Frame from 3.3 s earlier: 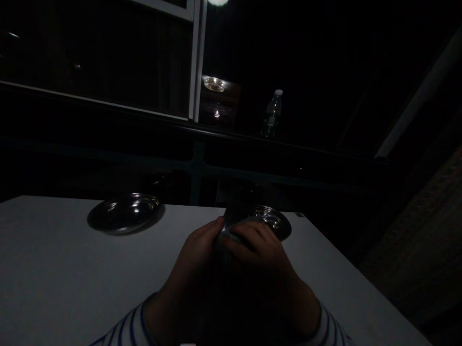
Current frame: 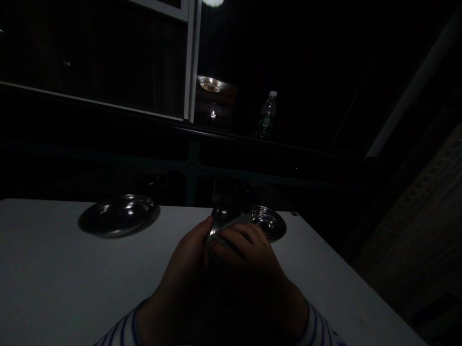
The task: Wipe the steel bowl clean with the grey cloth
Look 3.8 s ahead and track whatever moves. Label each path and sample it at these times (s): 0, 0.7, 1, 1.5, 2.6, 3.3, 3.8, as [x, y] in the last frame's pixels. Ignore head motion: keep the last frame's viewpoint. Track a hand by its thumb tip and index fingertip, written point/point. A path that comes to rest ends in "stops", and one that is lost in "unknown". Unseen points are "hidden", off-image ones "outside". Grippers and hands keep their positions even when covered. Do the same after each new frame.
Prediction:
steel bowl: [227, 226] [218, 224] [231, 235] [217, 224] [231, 237] [231, 239] [231, 242]
grey cloth: [231, 228] [229, 227] [228, 240] [228, 228] [243, 236] [243, 237] [238, 242]
left hand: [220, 218]/[227, 224] [214, 214]/[218, 216] [230, 222]/[237, 226] [209, 206]/[215, 213] [223, 219]/[229, 223] [224, 221]/[228, 226] [226, 227]/[225, 237]
right hand: [217, 255]/[212, 244] [214, 259]/[208, 247] [233, 241]/[226, 226] [212, 264]/[204, 255] [250, 227]/[241, 215] [250, 226]/[241, 215] [245, 230]/[237, 219]

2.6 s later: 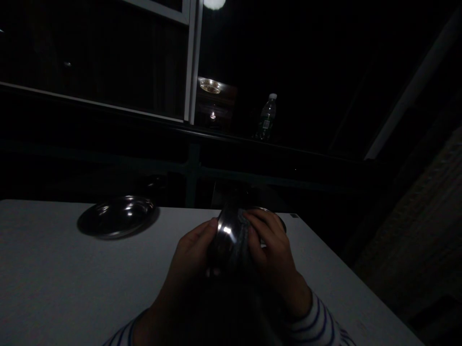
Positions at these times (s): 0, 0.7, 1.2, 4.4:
left hand: [223, 221]/[229, 226] [224, 224]/[228, 229] [226, 230]/[225, 240] [220, 227]/[230, 244]
right hand: [250, 230]/[241, 217] [250, 228]/[241, 218] [245, 233]/[237, 222] [242, 239]/[232, 229]

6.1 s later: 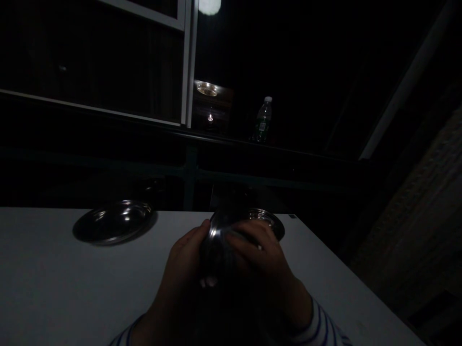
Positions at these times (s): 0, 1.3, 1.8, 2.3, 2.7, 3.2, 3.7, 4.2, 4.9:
steel bowl: [223, 242] [223, 247] [220, 237] [217, 226] [223, 228] [231, 244] [232, 238] [235, 249] [231, 245]
grey cloth: [231, 240] [223, 238] [229, 232] [229, 231] [228, 233] [234, 246] [230, 239] [239, 248] [233, 247]
left hand: [212, 220]/[220, 231] [225, 234]/[229, 239] unknown
right hand: [234, 253]/[225, 240] [226, 252]/[218, 235] [208, 271]/[201, 260] [213, 265]/[206, 251] [219, 257]/[212, 246] [243, 238]/[235, 225] [225, 259]/[218, 245] [246, 238]/[237, 224] [239, 241]/[230, 228]

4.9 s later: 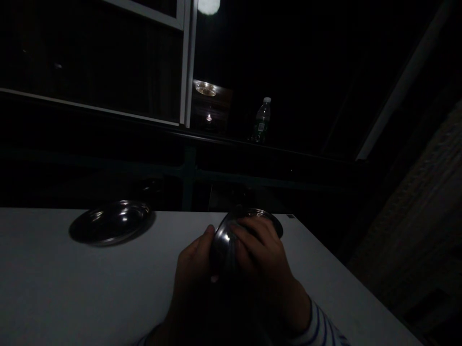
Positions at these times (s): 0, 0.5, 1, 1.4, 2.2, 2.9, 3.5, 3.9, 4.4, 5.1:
steel bowl: [230, 245] [221, 238] [221, 228] [220, 221] [229, 238] [224, 238] [223, 236] [227, 236] [231, 238] [229, 240]
grey cloth: [232, 247] [221, 242] [224, 227] [225, 228] [223, 240] [227, 243] [226, 241] [226, 240] [225, 239] [222, 244]
left hand: [228, 250]/[221, 244] [209, 218]/[218, 235] unknown
right hand: [238, 241]/[229, 228] [228, 232]/[221, 218] [212, 255]/[206, 242] [211, 262]/[203, 253] [232, 243]/[223, 230] [235, 241]/[227, 229] [230, 248]/[223, 236] [232, 248]/[223, 235] stops

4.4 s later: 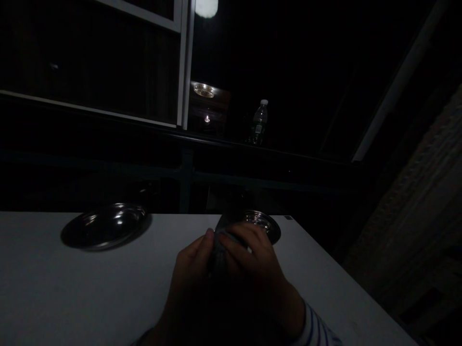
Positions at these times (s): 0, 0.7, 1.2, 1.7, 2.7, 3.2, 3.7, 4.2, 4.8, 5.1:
steel bowl: [228, 242] [226, 243] [219, 231] [221, 231] [228, 248] [225, 238] [225, 237] [223, 243] [216, 236] [221, 245]
grey cloth: [222, 243] [219, 247] [226, 236] [222, 236] [226, 246] [226, 237] [228, 235] [228, 244] [226, 235] [227, 243]
left hand: [218, 229]/[219, 253] [221, 240]/[217, 246] [209, 225]/[213, 240] [209, 225]/[218, 239] [217, 228]/[216, 255] [212, 222]/[212, 245] [212, 222]/[212, 247] [217, 224]/[225, 237] [208, 222]/[215, 233] [212, 220]/[214, 241]
right hand: [228, 251]/[220, 236] [228, 249]/[222, 236] [207, 268]/[200, 256] [212, 260]/[206, 249] [237, 245]/[229, 232] [224, 261]/[216, 245] [227, 257]/[221, 242] [236, 245]/[228, 231] [208, 273]/[201, 261] [233, 243]/[227, 229]

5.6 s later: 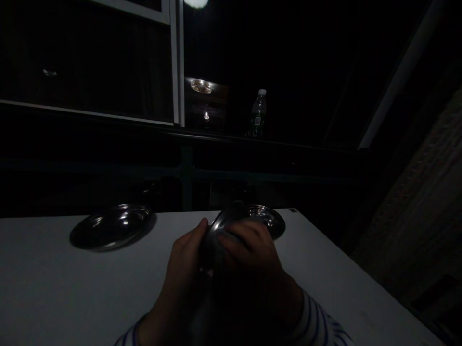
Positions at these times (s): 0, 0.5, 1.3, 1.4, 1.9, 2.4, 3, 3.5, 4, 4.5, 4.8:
steel bowl: [223, 236] [228, 250] [225, 245] [226, 238] [225, 229] [228, 229] [219, 244] [213, 246] [219, 248] [224, 234] [223, 239]
grey cloth: [227, 235] [231, 241] [232, 240] [225, 235] [233, 228] [232, 229] [235, 237] [233, 237] [227, 240] [226, 235] [235, 233]
left hand: [211, 220]/[211, 244] [215, 219]/[218, 250] [210, 220]/[209, 248] [211, 220]/[208, 247] [207, 223]/[205, 246] [209, 224]/[206, 249] [207, 218]/[207, 241] [208, 220]/[207, 243] [212, 219]/[212, 241] [211, 216]/[214, 232] [209, 215]/[215, 231]
right hand: [227, 250]/[220, 237] [238, 236]/[230, 225] [237, 239]/[227, 224] [223, 255]/[215, 236] [221, 259]/[213, 241] [224, 258]/[217, 241] [241, 237]/[233, 222] [237, 238]/[229, 223] [229, 251]/[220, 232] [223, 254]/[214, 239] [238, 235]/[230, 221]

